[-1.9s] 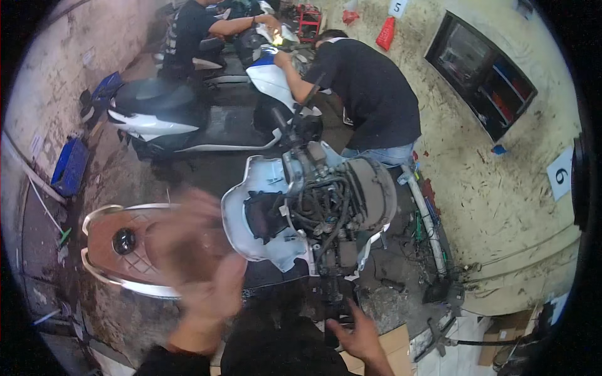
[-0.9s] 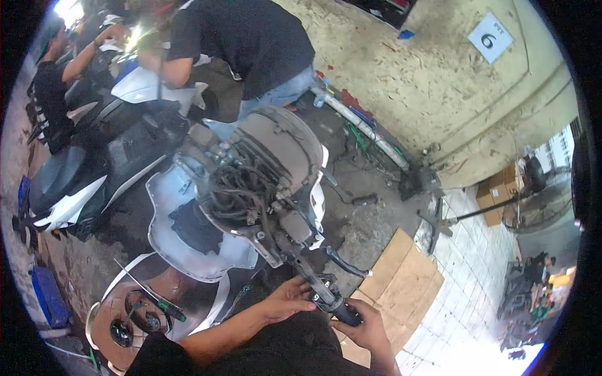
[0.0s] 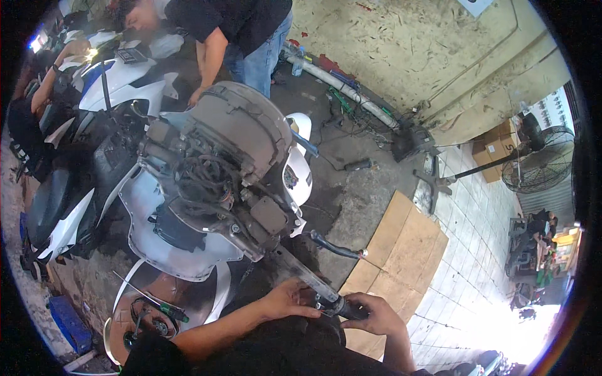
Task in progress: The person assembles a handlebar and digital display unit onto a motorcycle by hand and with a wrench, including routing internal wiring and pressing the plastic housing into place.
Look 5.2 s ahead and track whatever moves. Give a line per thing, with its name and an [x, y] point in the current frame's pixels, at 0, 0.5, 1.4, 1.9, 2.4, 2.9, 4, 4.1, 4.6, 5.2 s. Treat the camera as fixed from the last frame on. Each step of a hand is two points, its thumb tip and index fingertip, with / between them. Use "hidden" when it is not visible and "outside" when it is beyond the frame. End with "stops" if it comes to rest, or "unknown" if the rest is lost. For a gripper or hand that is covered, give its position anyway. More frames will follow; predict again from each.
black throttle grip: [354, 310] [318, 308] [319, 301] [330, 300] [332, 298] [337, 296] [333, 296] [333, 296] [336, 296] [343, 296]
black handlebar switch housing: [328, 302] [295, 287] [298, 277] [305, 281] [309, 280] [311, 277] [308, 271] [308, 271] [310, 273] [312, 277]
left hand: [315, 316]/[324, 279] [287, 267]/[292, 264] [285, 253]/[298, 257] [291, 256]/[301, 253] [299, 260]/[304, 255] [297, 254]/[308, 252] [294, 248]/[307, 249] [294, 248]/[307, 249] [297, 250]/[308, 249] [297, 253]/[313, 252]
right hand: [342, 326]/[345, 301] [311, 321]/[316, 298] [312, 310]/[318, 288] [320, 308]/[325, 284] [320, 307]/[324, 286] [327, 305]/[330, 285] [326, 302]/[333, 279] [325, 302]/[333, 279] [327, 304]/[333, 280] [332, 307]/[334, 286]

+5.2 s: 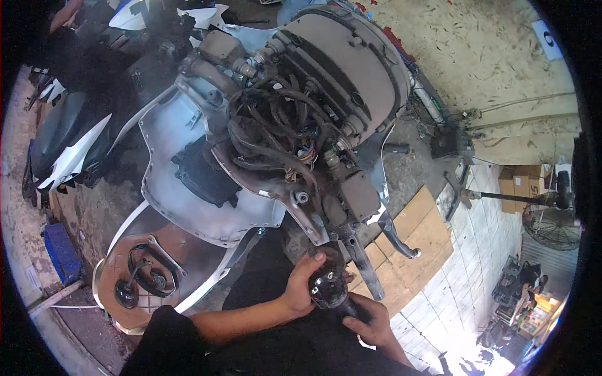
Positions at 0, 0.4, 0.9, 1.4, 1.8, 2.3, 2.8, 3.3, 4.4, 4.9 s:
black throttle grip: [353, 312] [355, 325] [312, 299] [280, 269] [277, 269] [272, 299] [301, 300] [290, 289] [289, 316] [292, 318]
black handlebar switch housing: [328, 288] [333, 298] [306, 266] [307, 263] [304, 261] [298, 287] [320, 284] [310, 275] [319, 289] [322, 286]
left hand: [319, 254]/[337, 256] [324, 265]/[341, 272] [292, 303]/[274, 258] [287, 284]/[283, 255] [281, 281]/[281, 259] [294, 309]/[280, 272] [317, 303]/[297, 280] [304, 295]/[297, 271] [308, 322]/[288, 302] [309, 322]/[289, 304]
right hand: [338, 323]/[346, 297] [345, 338]/[355, 310] [289, 309]/[318, 282] [320, 293]/[335, 265] [346, 272]/[355, 248] [315, 312]/[302, 282] [336, 311]/[295, 263] [320, 302]/[287, 254] [325, 314]/[294, 270] [330, 315]/[299, 270]

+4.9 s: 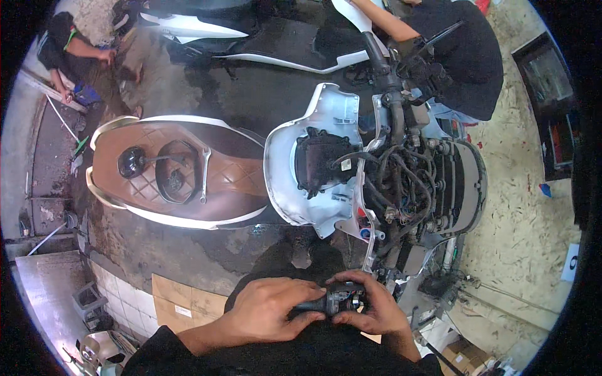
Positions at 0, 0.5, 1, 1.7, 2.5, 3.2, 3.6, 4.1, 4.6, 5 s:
black throttle grip: [309, 305] [310, 305] [311, 303] [312, 303] [312, 302] [308, 295] stops
black handlebar switch housing: [346, 298] [346, 297] [348, 295] [349, 294] [350, 293] [345, 289] stops
left hand: [318, 317]/[319, 294] [321, 317]/[320, 291] [322, 317]/[319, 291] [321, 317]/[321, 291] [322, 316]/[320, 290] [323, 306]/[316, 283] stops
right hand: [332, 323]/[339, 276] [332, 320]/[338, 271] [334, 319]/[341, 272] [336, 318]/[342, 275] [337, 317]/[343, 273] [337, 311]/[343, 267] [336, 307]/[341, 265] [334, 306]/[339, 266] [332, 309]/[339, 267] [329, 310]/[334, 269]

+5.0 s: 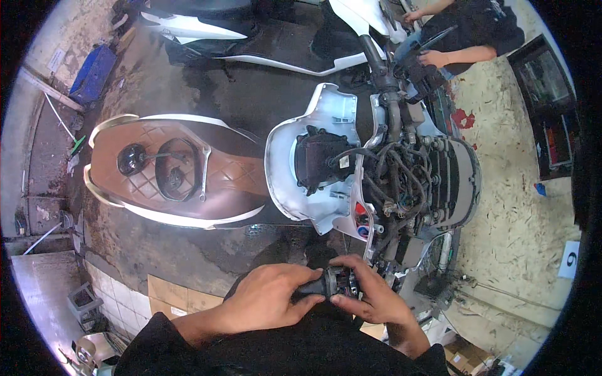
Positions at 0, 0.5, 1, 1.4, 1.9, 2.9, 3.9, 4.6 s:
black throttle grip: [309, 287] [314, 285] [317, 286] [317, 287] [317, 285] [313, 271] [319, 274] [310, 276]
black handlebar switch housing: [342, 282] [352, 282] [353, 278] [353, 281] [354, 282] [350, 268] [349, 262] [344, 270]
left hand: [319, 300]/[315, 275] [322, 298]/[323, 274] [325, 298]/[327, 271] [327, 302]/[323, 278] [327, 302]/[324, 278] [331, 283]/[341, 255] [332, 289]/[335, 264] [318, 291]/[327, 272]
right hand: [331, 303]/[335, 262] [336, 302]/[342, 278] [338, 298]/[341, 274] [337, 303]/[337, 281] [335, 305]/[339, 281] [339, 291]/[346, 260] [341, 292]/[346, 278] [343, 295]/[341, 284]

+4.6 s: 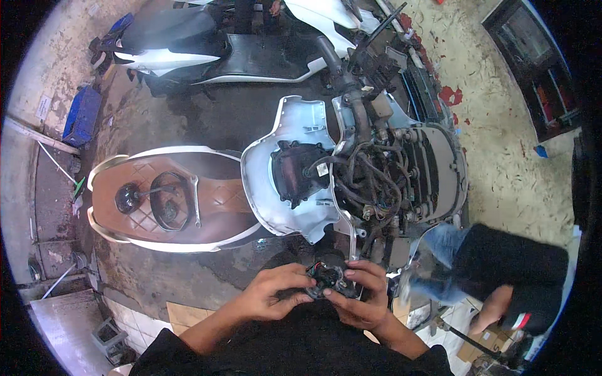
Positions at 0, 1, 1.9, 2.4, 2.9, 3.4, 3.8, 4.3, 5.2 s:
black throttle grip: [297, 289] [308, 285] [313, 285] [312, 284] [315, 283] [312, 304] [320, 293] [322, 290] [317, 297]
black handlebar switch housing: [330, 279] [340, 268] [339, 267] [337, 265] [338, 257] [339, 256] [337, 257] [332, 255] [336, 258]
left hand: [308, 301]/[313, 283] [315, 290]/[319, 271] [319, 291]/[326, 275] [320, 290]/[326, 276] [321, 279]/[324, 264] [324, 274]/[324, 258] [320, 273]/[322, 262] [316, 263]/[314, 262] [318, 276]/[323, 262]
right hand: [334, 302]/[326, 294] [331, 297]/[337, 280] [329, 294]/[337, 281] [330, 293]/[335, 280] [333, 286]/[345, 274] [316, 304]/[319, 294] [310, 305]/[318, 293] [313, 305]/[323, 293] [312, 305]/[317, 293]

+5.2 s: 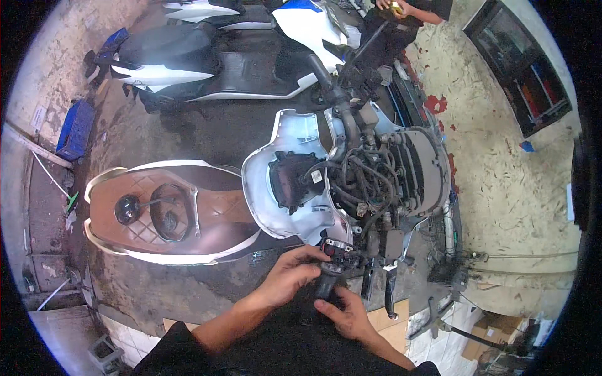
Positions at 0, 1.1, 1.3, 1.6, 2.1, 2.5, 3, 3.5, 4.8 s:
black throttle grip: [320, 295] [331, 299] [327, 301] [349, 292] [358, 283] [364, 233] [416, 295] [417, 311] hidden
black handlebar switch housing: [335, 256] [340, 263] [331, 266] [327, 263] [321, 271] [304, 275] [322, 261] [338, 257] [338, 257]
left hand: [320, 272]/[323, 259] [330, 289]/[330, 273] [319, 289]/[322, 274] [313, 285]/[317, 271] [305, 294]/[310, 281] [310, 281]/[315, 255] [327, 259]/[332, 256] [335, 239]/[345, 243] [249, 197]/[259, 189]
right hand: [315, 302]/[319, 293] [322, 297]/[321, 287] [314, 305]/[323, 295] [335, 296]/[344, 283] [340, 289]/[350, 268] [346, 235]/[355, 207] [416, 277]/[407, 279] [416, 291]/[410, 295] [373, 254]/[364, 257]

